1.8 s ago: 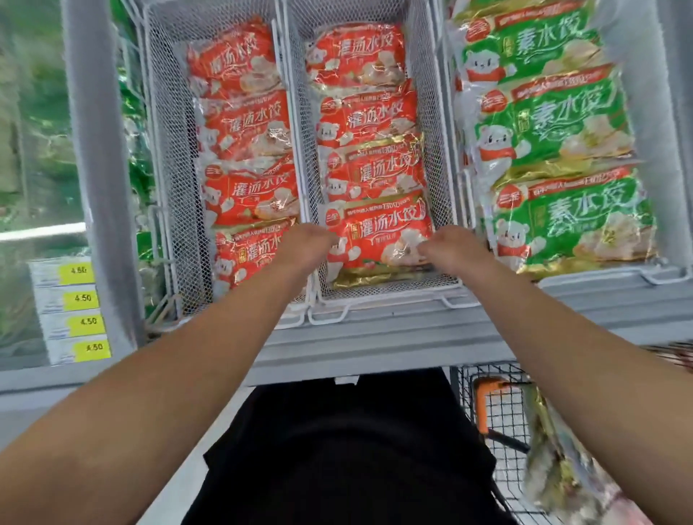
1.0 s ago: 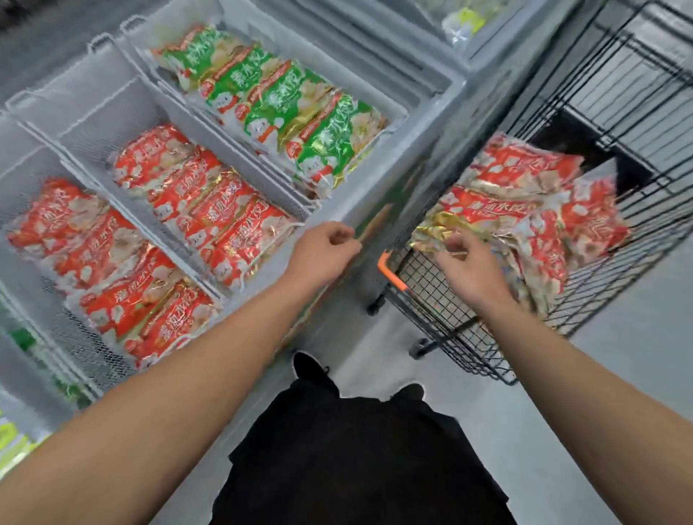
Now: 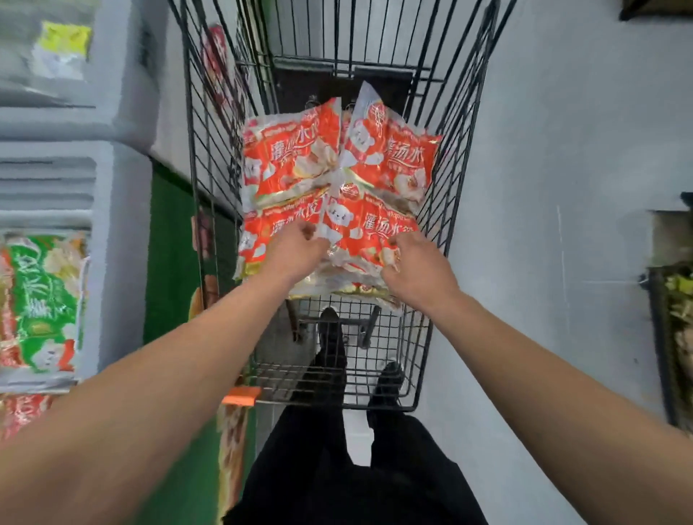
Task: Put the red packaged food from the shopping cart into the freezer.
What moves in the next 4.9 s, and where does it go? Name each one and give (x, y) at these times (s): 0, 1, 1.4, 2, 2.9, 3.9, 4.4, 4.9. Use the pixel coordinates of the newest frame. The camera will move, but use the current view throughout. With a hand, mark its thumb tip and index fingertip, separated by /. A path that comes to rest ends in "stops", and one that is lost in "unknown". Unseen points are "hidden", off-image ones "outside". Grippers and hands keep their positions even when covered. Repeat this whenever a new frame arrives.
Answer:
red dumpling bag with clear edges: (368, 229) (335, 241) (333, 268) (228, 405) (22, 505) (8, 439) stops
left hand: (327, 237)/(313, 225) (272, 239)/(278, 240) (262, 280)/(268, 277) outside outside outside outside outside
right hand: (385, 264)/(391, 247) (376, 215)/(368, 222) (388, 246)/(387, 249) (243, 407)/(247, 401) outside outside outside (189, 497)/(194, 459)

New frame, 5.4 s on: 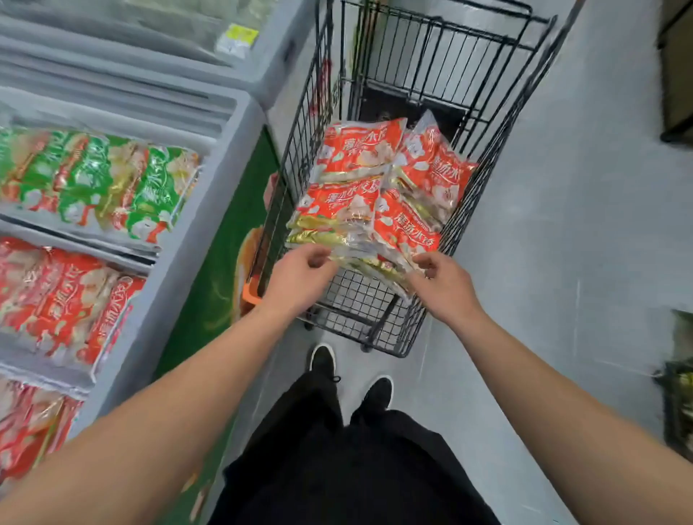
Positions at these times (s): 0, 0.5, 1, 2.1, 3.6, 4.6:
red dumpling bag with gold trim: (336, 206) (336, 206) (346, 211) (357, 235) (15, 363) (7, 282)
left hand: (336, 261)/(332, 248) (351, 195)/(345, 195) (328, 197)/(327, 195) (306, 216)/(312, 223) outside outside
right hand: (406, 271)/(410, 260) (387, 213)/(392, 212) (374, 199)/(372, 201) (418, 235)/(415, 232) outside outside/(9, 263)

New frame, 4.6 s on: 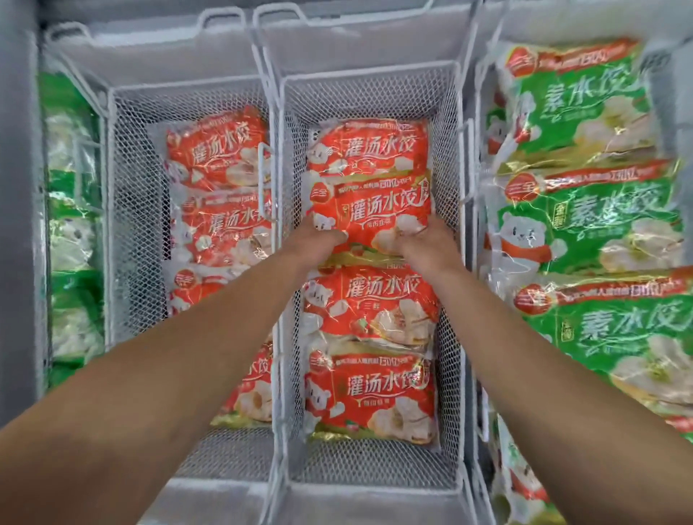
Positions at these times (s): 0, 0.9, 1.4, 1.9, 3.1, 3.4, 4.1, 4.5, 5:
red dumpling bag with gold trim: (368, 214) (367, 231) stops
left hand: (354, 235)/(341, 225) outside/(261, 491) outside outside outside outside outside outside outside
right hand: (389, 237)/(398, 228) outside/(371, 506) outside outside outside outside outside outside outside

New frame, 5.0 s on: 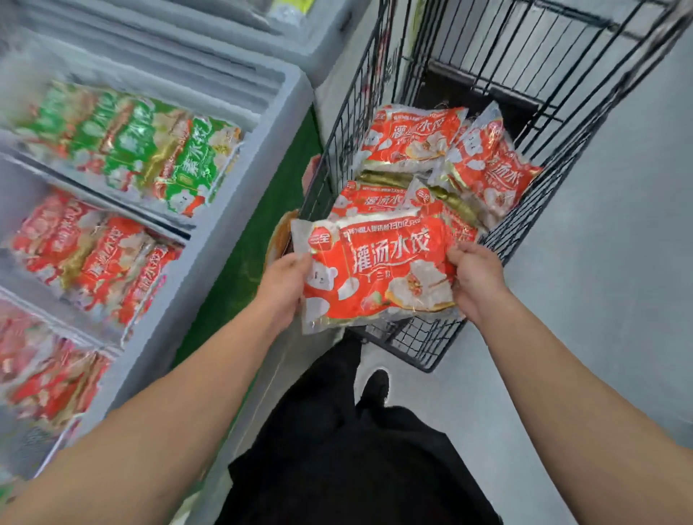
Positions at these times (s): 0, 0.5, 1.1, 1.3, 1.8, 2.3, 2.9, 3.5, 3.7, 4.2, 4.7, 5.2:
red dumpling bag with clear edges: (376, 267) (225, 299) (49, 359) (42, 355) (41, 266) (28, 231) (34, 228) stops
left hand: (318, 257)/(326, 266) (88, 353)/(111, 351) outside outside outside outside outside outside (18, 400)/(16, 375) (256, 361)/(252, 335) (407, 296)/(394, 273) (399, 211)/(390, 204)
right hand: (445, 256)/(438, 253) (269, 261)/(257, 265) (7, 323)/outside outside outside outside outside (10, 328)/(19, 304) (82, 354)/(87, 327) (344, 352)/(347, 326) (474, 307)/(477, 287) (444, 238)/(451, 231)

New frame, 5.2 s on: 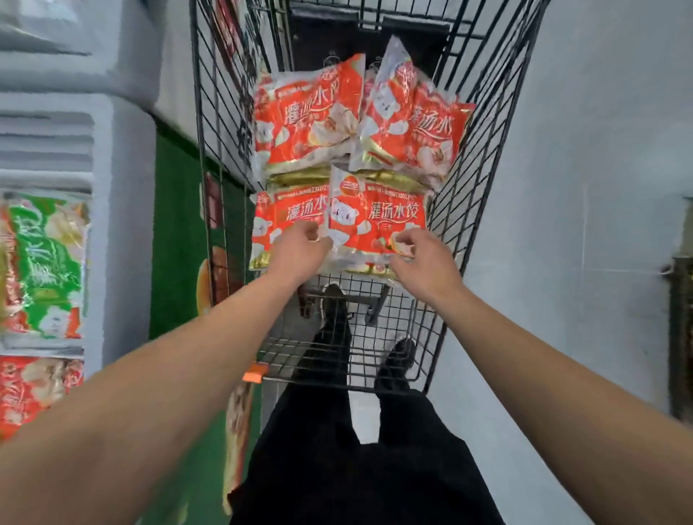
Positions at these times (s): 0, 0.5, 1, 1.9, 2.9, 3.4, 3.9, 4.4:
red dumpling bag with clear edges: (377, 217) (353, 230) (341, 232) (252, 393) (14, 500) (59, 423) (70, 407) (70, 407)
left hand: (331, 237)/(318, 225) (302, 234)/(308, 238) (289, 226)/(289, 225) (145, 506)/(162, 494) outside (0, 507)/(12, 512) outside outside
right hand: (392, 255)/(398, 238) (389, 234)/(400, 227) (395, 232)/(385, 238) (329, 372)/(329, 394) outside (13, 412)/(22, 415) (18, 443)/(31, 409) (123, 496)/(131, 456)

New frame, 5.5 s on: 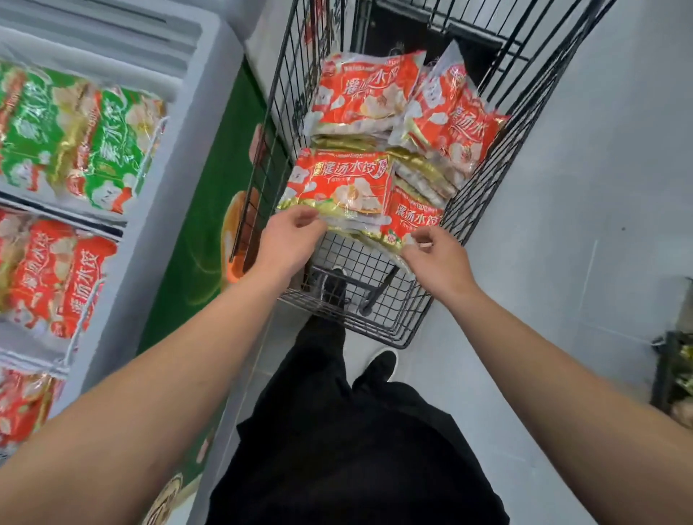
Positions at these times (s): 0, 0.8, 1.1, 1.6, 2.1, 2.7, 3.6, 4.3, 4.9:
red dumpling bag with gold trim: (341, 186) (345, 186) (367, 211) (366, 216) (338, 270) (131, 371) outside outside outside
left hand: (326, 222)/(320, 209) (317, 179)/(311, 178) (328, 184)/(329, 191) (323, 196)/(326, 196) (267, 274)/(269, 280) (30, 442)/(29, 450) outside outside outside
right hand: (407, 245)/(411, 230) (377, 197)/(375, 193) (397, 224)/(400, 216) (409, 213)/(404, 211) (398, 254)/(395, 262) (186, 300)/(183, 307) outside outside outside

